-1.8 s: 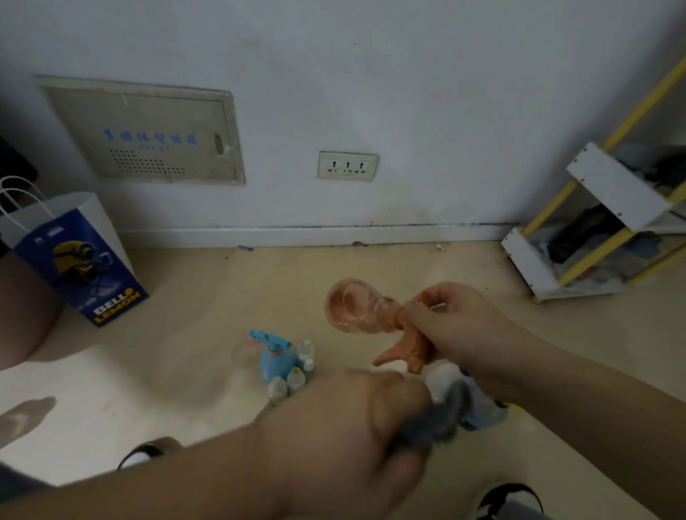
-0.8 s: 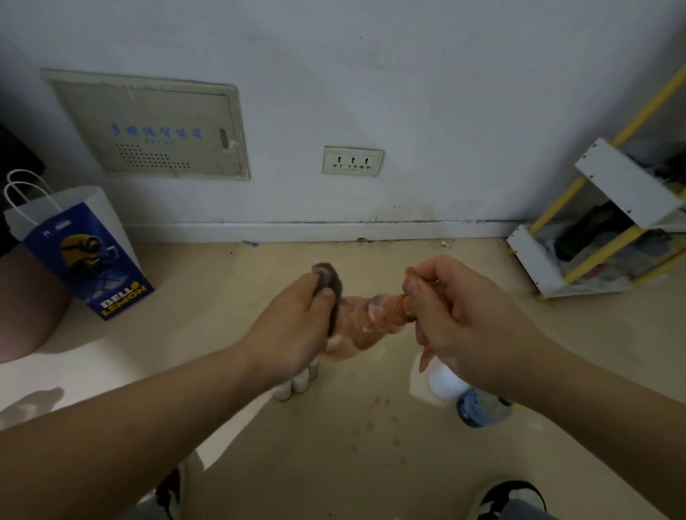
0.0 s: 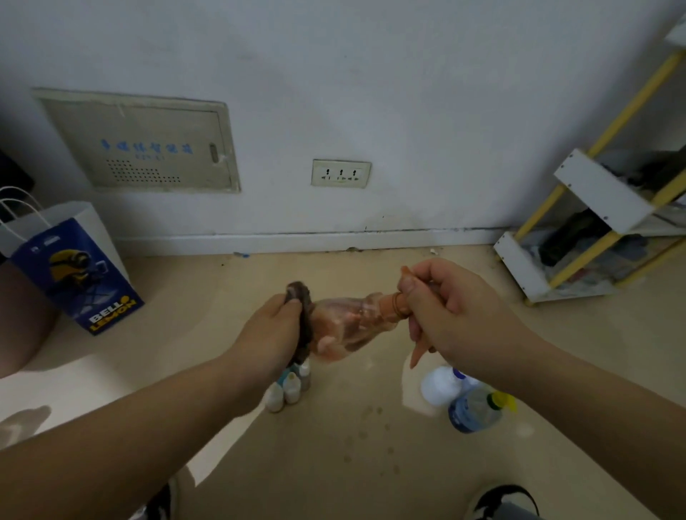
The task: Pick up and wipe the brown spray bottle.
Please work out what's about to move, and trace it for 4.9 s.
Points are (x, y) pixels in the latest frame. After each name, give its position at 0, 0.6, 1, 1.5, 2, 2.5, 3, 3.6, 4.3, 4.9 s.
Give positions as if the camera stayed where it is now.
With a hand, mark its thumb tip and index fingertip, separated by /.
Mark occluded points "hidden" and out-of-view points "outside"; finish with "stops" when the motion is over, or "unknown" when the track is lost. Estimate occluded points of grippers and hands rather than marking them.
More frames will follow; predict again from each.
translucent brown spray bottle: (364, 318) (367, 292) (364, 300) (345, 315) (358, 300) (345, 319) (329, 344) (354, 322) (358, 367) (362, 325)
dark gray cloth: (302, 319) (297, 317) (298, 318) (340, 274) (289, 346) (354, 283) (323, 303) (283, 339) (338, 348) (353, 309)
left hand: (297, 294)/(314, 305) (284, 285)/(314, 303) (294, 290)/(310, 283) (325, 280)/(344, 280) (286, 257)/(310, 280) (343, 280)/(349, 300) (322, 292)/(322, 322) (294, 289)/(308, 312) (371, 387)/(370, 357) (355, 345)/(338, 320)
right hand: (405, 279)/(400, 296) (436, 261)/(421, 279) (415, 265)/(410, 290) (388, 292)/(390, 308) (421, 265)/(409, 286) (381, 289)/(378, 308) (369, 311)/(375, 328) (405, 278)/(402, 294) (370, 335)/(364, 326) (380, 297)/(368, 331)

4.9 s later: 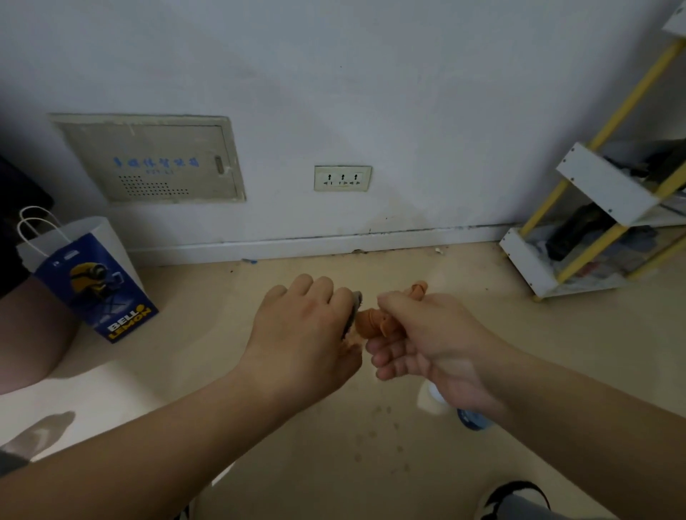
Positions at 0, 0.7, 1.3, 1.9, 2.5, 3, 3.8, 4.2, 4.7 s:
translucent brown spray bottle: (361, 326) (402, 279) (356, 357) (375, 350) (371, 313) (361, 304) (351, 343) (351, 365) (350, 360)
dark gray cloth: (353, 311) (378, 300) (331, 349) (366, 329) (310, 353) (323, 283) (351, 286) (371, 267) (370, 262)
left hand: (356, 345)/(338, 322) (384, 322)/(393, 329) (340, 328)/(348, 351) (361, 317)/(378, 332) (313, 319)/(336, 328) (321, 268)/(338, 271) (342, 285)/(366, 271) (367, 287)/(368, 296) (354, 275)/(378, 250)
right hand: (378, 299)/(367, 332) (392, 280)/(388, 303) (371, 301)/(394, 319) (392, 264)/(390, 290) (420, 229)/(414, 261) (397, 254)/(394, 276) (372, 294)/(376, 314) (365, 297)/(374, 319) (374, 287)/(378, 314)

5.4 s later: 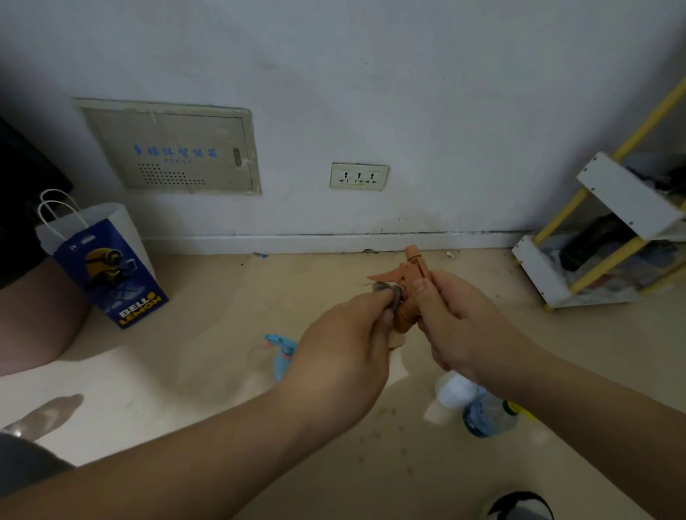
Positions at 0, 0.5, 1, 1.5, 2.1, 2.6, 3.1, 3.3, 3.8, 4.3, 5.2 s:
translucent brown spray bottle: (400, 325) (389, 312) (405, 305) (427, 266) (368, 346) (387, 355) (393, 360) (397, 355) (407, 354) (425, 301) (381, 334)
dark gray cloth: (390, 296) (322, 348) (392, 289) (391, 309) (352, 325) (348, 312) (360, 320) (364, 316) (353, 255) (355, 377) (356, 334)
left hand: (391, 313)/(408, 317) (324, 313)/(342, 324) (393, 303)/(412, 312) (389, 342)/(398, 274) (380, 296)/(372, 293) (374, 290)/(407, 288) (383, 284)/(388, 289) (391, 264)/(385, 304) (373, 257)/(378, 246) (372, 325)/(377, 353) (388, 335)/(396, 308)
right hand: (413, 279)/(406, 304) (449, 253)/(435, 283) (412, 272)/(400, 296) (418, 267)/(406, 292) (409, 303)/(401, 316) (374, 365)/(362, 346) (377, 312)/(366, 338) (379, 310)/(366, 328) (384, 308)/(380, 325) (425, 255)/(407, 275) (380, 326)/(363, 299)

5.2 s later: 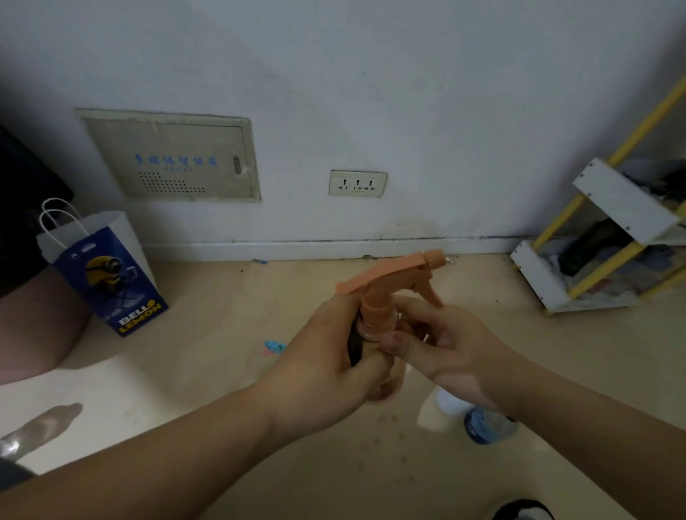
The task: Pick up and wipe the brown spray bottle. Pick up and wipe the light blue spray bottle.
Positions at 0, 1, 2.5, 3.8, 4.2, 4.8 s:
translucent brown spray bottle: (379, 341) (402, 333) (434, 360) (420, 365) (416, 358) (416, 358)
dark gray cloth: (355, 341) (320, 316) (350, 396) (357, 403) (278, 416) (232, 401)
left hand: (387, 342)/(395, 315) (358, 310)/(328, 276) (355, 373)/(349, 393) (361, 391)/(364, 394) (281, 396)/(290, 396) (234, 380)/(239, 381)
right hand: (378, 333)/(362, 306) (433, 313)/(430, 330) (458, 321)/(473, 342) (421, 341)/(431, 332) (330, 355)/(335, 358) (276, 360)/(290, 348)

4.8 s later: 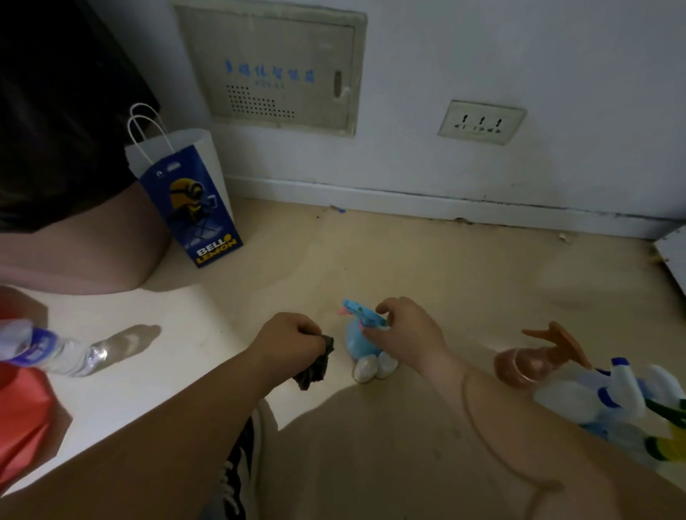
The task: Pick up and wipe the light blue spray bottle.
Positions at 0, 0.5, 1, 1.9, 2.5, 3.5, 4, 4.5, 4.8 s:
dark gray cloth: (315, 363) (317, 351) (346, 321) outside outside (591, 312) (630, 308) (674, 316) (606, 315)
light blue spray bottle with pink trigger: (362, 333) (362, 305) (439, 328) outside outside (678, 382) outside outside outside
left hand: (319, 340)/(324, 342) (320, 329)/(324, 334) (344, 290)/(353, 291) outside outside (589, 269)/(605, 312) (622, 273)/(625, 311) (640, 274)/(664, 307) (605, 265)/(608, 300)
right hand: (362, 324)/(376, 313) (369, 285)/(384, 295) (422, 267)/(440, 280) (684, 422)/outside outside (630, 385)/(609, 366) (637, 361)/(645, 357) (657, 345)/(663, 352) (653, 339)/outside

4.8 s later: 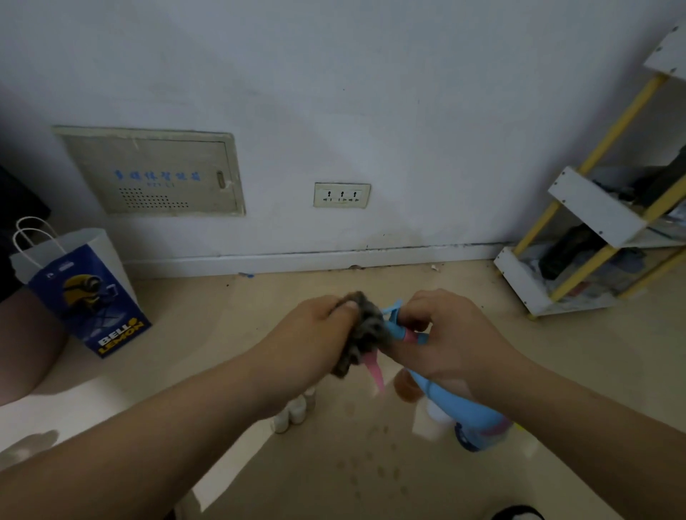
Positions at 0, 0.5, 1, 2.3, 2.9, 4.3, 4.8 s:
dark gray cloth: (362, 330) (364, 338) (356, 344) (366, 318) (387, 339) (375, 329) (376, 350)
light blue spray bottle with pink trigger: (445, 391) (456, 399) (460, 385) (407, 383) (408, 374) (403, 344) (379, 397)
left hand: (355, 301)/(364, 321) (355, 300)/(360, 321) (348, 313)/(351, 333) (378, 311)/(367, 331) (404, 341)/(408, 321) (382, 326)/(388, 334) (380, 350)/(397, 303)
right hand: (379, 339)/(408, 348) (381, 338)/(406, 345) (402, 325)/(427, 333) (388, 306)/(399, 322) (384, 293)/(391, 304) (407, 281)/(401, 297) (376, 309)/(368, 315)

